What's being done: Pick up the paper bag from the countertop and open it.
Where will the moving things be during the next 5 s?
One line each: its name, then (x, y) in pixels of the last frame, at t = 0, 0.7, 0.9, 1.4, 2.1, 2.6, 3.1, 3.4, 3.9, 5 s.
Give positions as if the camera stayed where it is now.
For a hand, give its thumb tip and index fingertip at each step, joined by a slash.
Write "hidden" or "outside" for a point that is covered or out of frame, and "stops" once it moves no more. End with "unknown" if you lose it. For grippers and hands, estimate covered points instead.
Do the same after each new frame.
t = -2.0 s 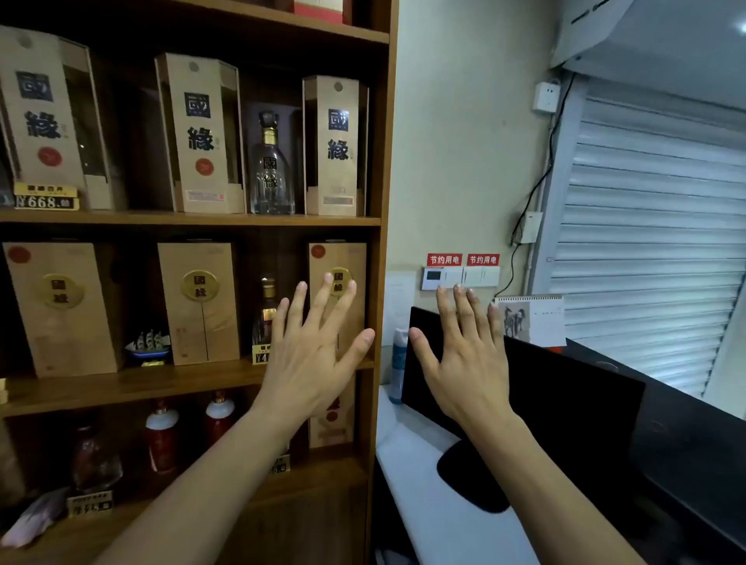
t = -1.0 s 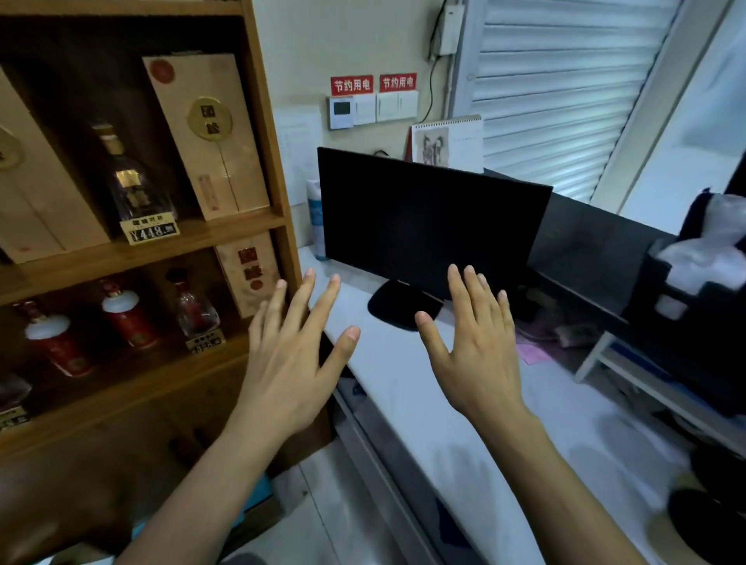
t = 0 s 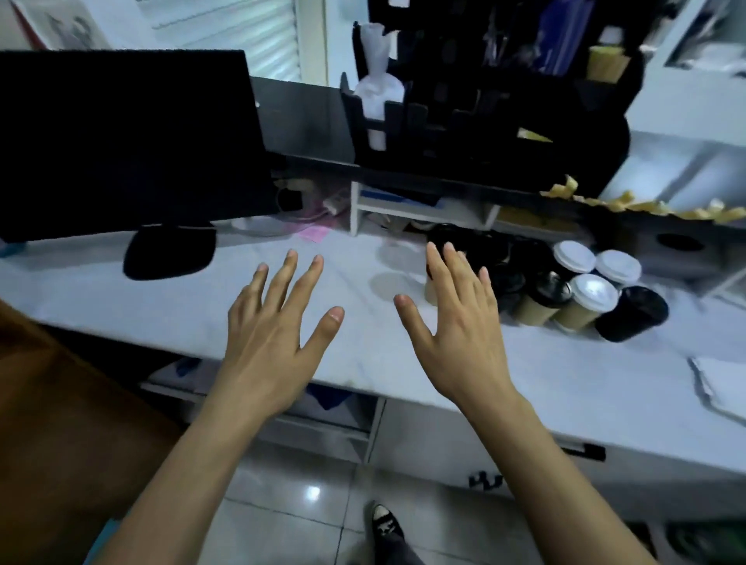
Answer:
left hand: (333, 310)/(316, 256) (566, 411)/(551, 333) (684, 487)/(663, 392) outside unknown
right hand: (405, 296)/(435, 245) (645, 439)/(709, 393) outside outside unknown

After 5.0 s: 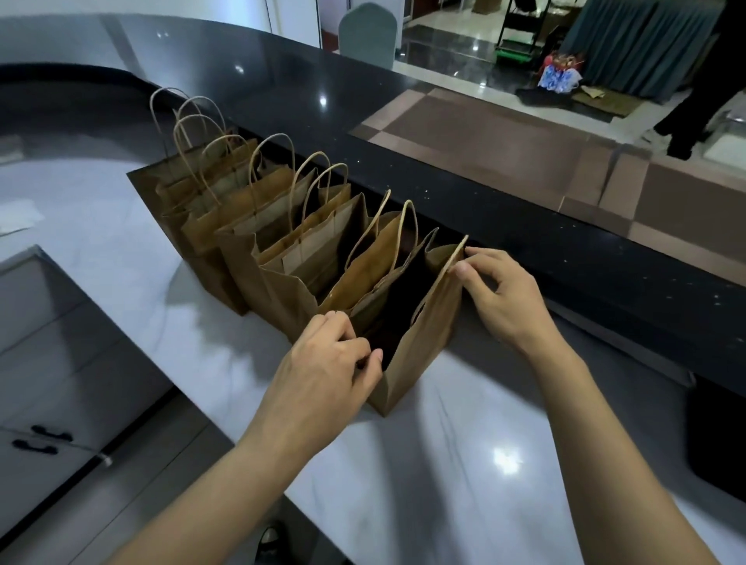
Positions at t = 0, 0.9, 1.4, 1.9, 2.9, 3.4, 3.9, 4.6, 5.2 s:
brown paper bag with handles: (408, 326) (420, 360) (415, 370) (406, 376) (289, 394) (169, 408) outside outside outside
left hand: (375, 348)/(362, 367) (343, 388)/(336, 355) (337, 402)/(337, 333) (343, 439)/(330, 339) (137, 509)/(116, 398) outside outside outside outside
right hand: (459, 265)/(447, 268) (494, 322)/(458, 309) (507, 325)/(475, 301) (482, 360)/(458, 303) (320, 378)/(286, 316) (152, 398)/(113, 332) outside outside outside

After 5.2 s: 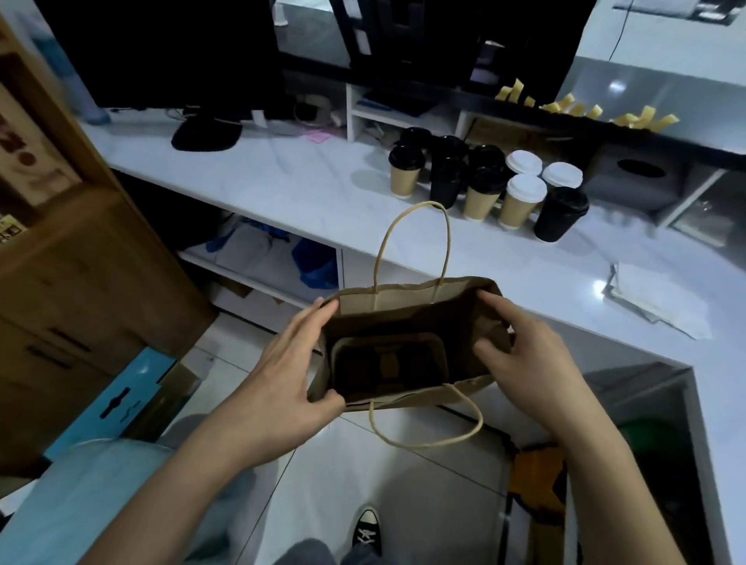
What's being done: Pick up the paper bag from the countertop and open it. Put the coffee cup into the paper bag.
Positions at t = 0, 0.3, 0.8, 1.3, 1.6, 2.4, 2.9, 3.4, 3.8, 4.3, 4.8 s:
brown paper bag with handles: (406, 344) (399, 310) (358, 236) (333, 196) (333, 176) (336, 134) (337, 130) (337, 134) (338, 133) (344, 133) (351, 130)
tan coffee cup with black lid: (404, 170) (404, 170) (404, 170) (404, 170) (404, 170) (404, 170) (404, 170) (404, 170) (406, 170) (408, 161) (421, 106)
left hand: (343, 392)/(339, 292) (340, 344)/(334, 258) (309, 246)/(307, 189) (290, 189)/(288, 149) (290, 163)/(289, 136) (308, 129)/(296, 104) (314, 131)/(300, 104) (314, 132)/(299, 105) (316, 132)/(301, 104) (323, 134)/(308, 104) (333, 133)/(317, 103)
right hand: (480, 340)/(476, 286) (465, 305)/(459, 257) (420, 237)/(416, 199) (388, 198)/(388, 166) (384, 179)/(385, 152) (374, 127)/(375, 108) (369, 116)/(368, 105) (387, 144)/(412, 128) (388, 154)/(414, 140) (390, 145)/(416, 133) (404, 89)/(434, 72)

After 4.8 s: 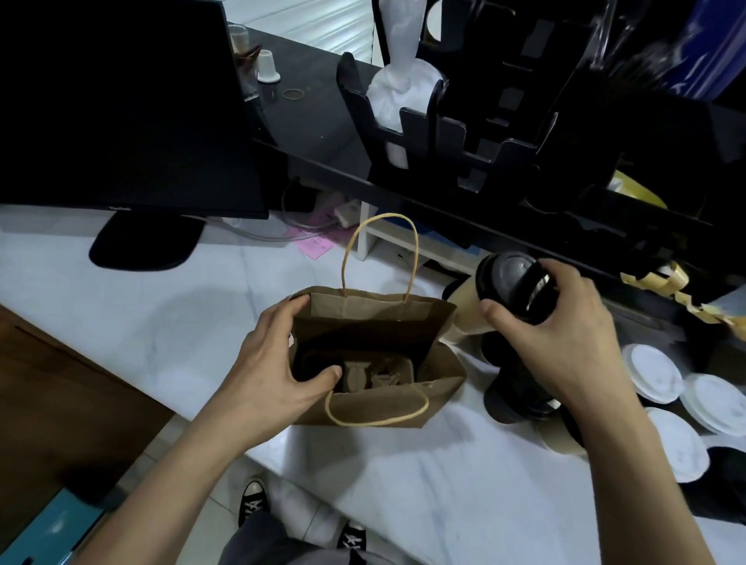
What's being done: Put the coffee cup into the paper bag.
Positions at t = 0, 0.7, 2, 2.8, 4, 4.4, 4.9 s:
brown paper bag with handles: (371, 358) (366, 360) (352, 356) (357, 353) (363, 355) stops
tan coffee cup with black lid: (499, 296) (409, 303) (315, 351) (306, 358) (325, 367) stops
left hand: (336, 368)/(309, 293) (347, 383)/(302, 287) (327, 393)/(289, 293) (331, 392)/(291, 289) stops
right hand: (484, 305)/(538, 258) (421, 335)/(438, 252) (321, 386)/(324, 313) (329, 375)/(316, 332) (401, 319)/(395, 293) (453, 299)/(448, 284) (456, 310)/(482, 281)

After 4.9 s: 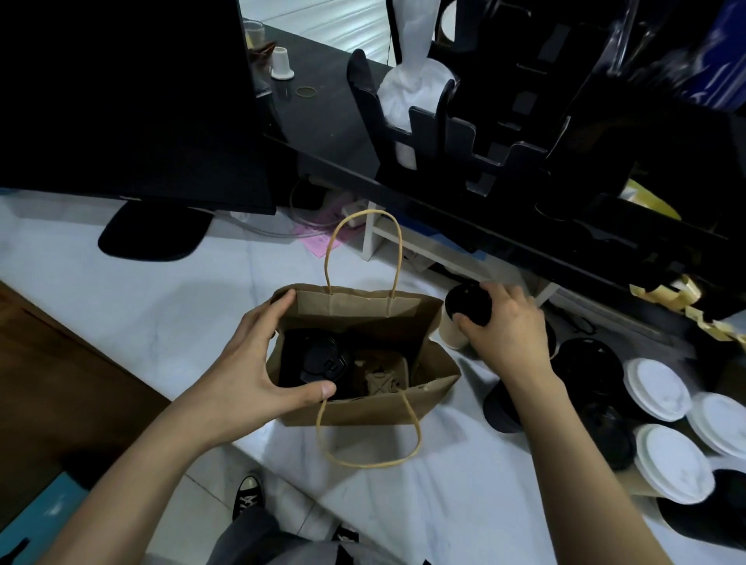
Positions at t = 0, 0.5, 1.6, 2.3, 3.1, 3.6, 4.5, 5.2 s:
tan coffee cup with black lid: (465, 313) (463, 312) (498, 266) (381, 324) (391, 342) (387, 357) (376, 365) (378, 370)
left hand: (328, 393)/(292, 286) (327, 392)/(291, 285) (334, 392)/(296, 288) (337, 394)/(295, 292) (336, 401)/(299, 295) stops
right hand: (458, 315)/(487, 286) (448, 314)/(492, 285) (471, 272)/(538, 218) (378, 346)/(399, 261) (384, 362)/(407, 295) (393, 386)/(393, 312) (394, 386)/(390, 337) (379, 363)/(382, 330)

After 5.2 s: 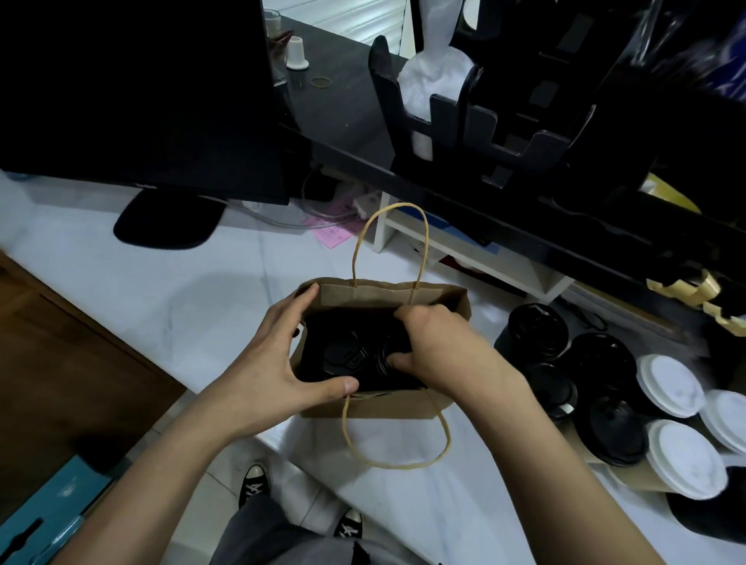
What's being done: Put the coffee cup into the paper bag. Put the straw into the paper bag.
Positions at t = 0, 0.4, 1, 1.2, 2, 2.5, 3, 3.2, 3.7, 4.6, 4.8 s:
brown paper bag with handles: (381, 350) (384, 352) (405, 361) (411, 362) (426, 379) (464, 373) (464, 373) (464, 373) hidden hidden hidden
tan coffee cup with black lid: (397, 354) (424, 368) (424, 368) (424, 368) (424, 368) hidden hidden hidden hidden hidden hidden
left hand: (354, 391)/(319, 282) (355, 393)/(324, 282) (372, 399)/(351, 283) (374, 397)/(362, 284) (390, 366)/(402, 298) (436, 308)/(447, 275) (670, 196)/(702, 126) outside outside (736, 36)/outside (733, 35)/outside
right hand: (392, 352)/(395, 319) (445, 320)/(448, 300) (490, 355)/(485, 318) (497, 367)/(495, 328) (519, 401)/(531, 362) (577, 346)/(584, 310) outside outside outside (708, 58)/(706, 49) (708, 49)/(702, 45)

